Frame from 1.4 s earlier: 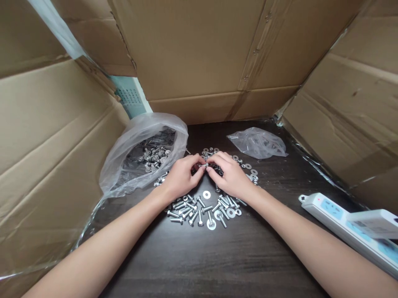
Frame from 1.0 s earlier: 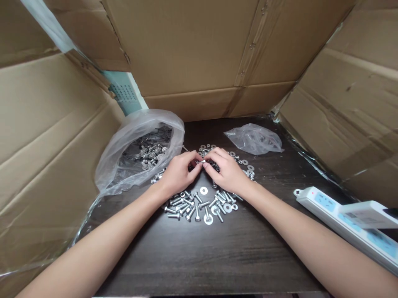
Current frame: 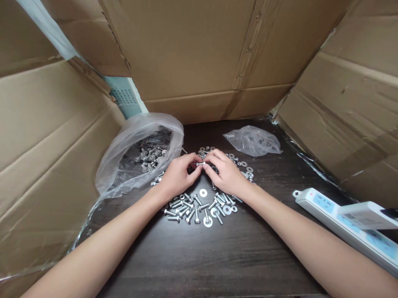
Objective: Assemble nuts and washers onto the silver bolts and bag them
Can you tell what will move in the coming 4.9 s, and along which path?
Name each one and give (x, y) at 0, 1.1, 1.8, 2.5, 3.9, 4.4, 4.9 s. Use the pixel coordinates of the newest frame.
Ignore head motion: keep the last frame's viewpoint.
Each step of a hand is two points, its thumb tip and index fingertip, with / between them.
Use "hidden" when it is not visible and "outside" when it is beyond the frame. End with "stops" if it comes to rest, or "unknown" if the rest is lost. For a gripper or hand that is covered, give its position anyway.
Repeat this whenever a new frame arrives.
silver bolt with nut: (201, 165) (202, 166) (201, 166) (200, 167) (191, 153) (193, 157) (208, 173)
pile of silver bolts and washers: (205, 190) (205, 190) (205, 190) (205, 190) (212, 171) (207, 171) (211, 168)
left hand: (200, 167)/(203, 164) (201, 169)/(202, 167) (200, 168)/(201, 167) (199, 169)/(200, 169) (193, 155)/(192, 155) (194, 158)/(193, 157) (209, 175)/(209, 173)
right hand: (205, 165)/(203, 166) (206, 166)/(202, 167) (206, 167)/(202, 166) (205, 169)/(201, 167) (181, 202)/(169, 189) (203, 200)/(210, 161) (219, 177)/(231, 160)

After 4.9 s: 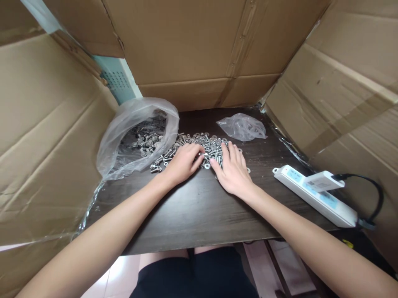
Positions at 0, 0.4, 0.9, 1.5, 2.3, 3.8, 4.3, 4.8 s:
silver bolt with nut: (203, 155) (203, 146) (202, 145) (198, 147) (201, 151) (200, 155) stops
pile of silver bolts and washers: (205, 151) (203, 148) (206, 148) (201, 146) (200, 142) stops
left hand: (203, 156)/(204, 155) (201, 148)/(202, 148) (202, 148)/(201, 147) (198, 150)/(199, 148) (200, 153)/(200, 153) (200, 156)/(200, 156) (202, 156)/(203, 154) (203, 157)/(202, 155)
right hand: (212, 158)/(223, 144) (208, 146)/(216, 136) (219, 184)/(234, 164) (205, 156)/(206, 152) (203, 152)/(204, 155) (203, 154)/(204, 158) (206, 151)/(207, 160) (206, 150)/(208, 159)

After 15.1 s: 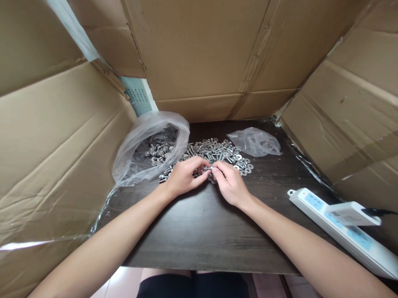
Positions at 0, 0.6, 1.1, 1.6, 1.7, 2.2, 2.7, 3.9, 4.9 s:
right hand: (214, 167)/(215, 177) (213, 167)/(214, 176) (212, 168)/(210, 168) (214, 166)/(212, 172) (215, 165)/(212, 171) (213, 167)/(210, 170) (215, 169)/(210, 167) (213, 167)/(210, 172) (215, 166)/(212, 174)

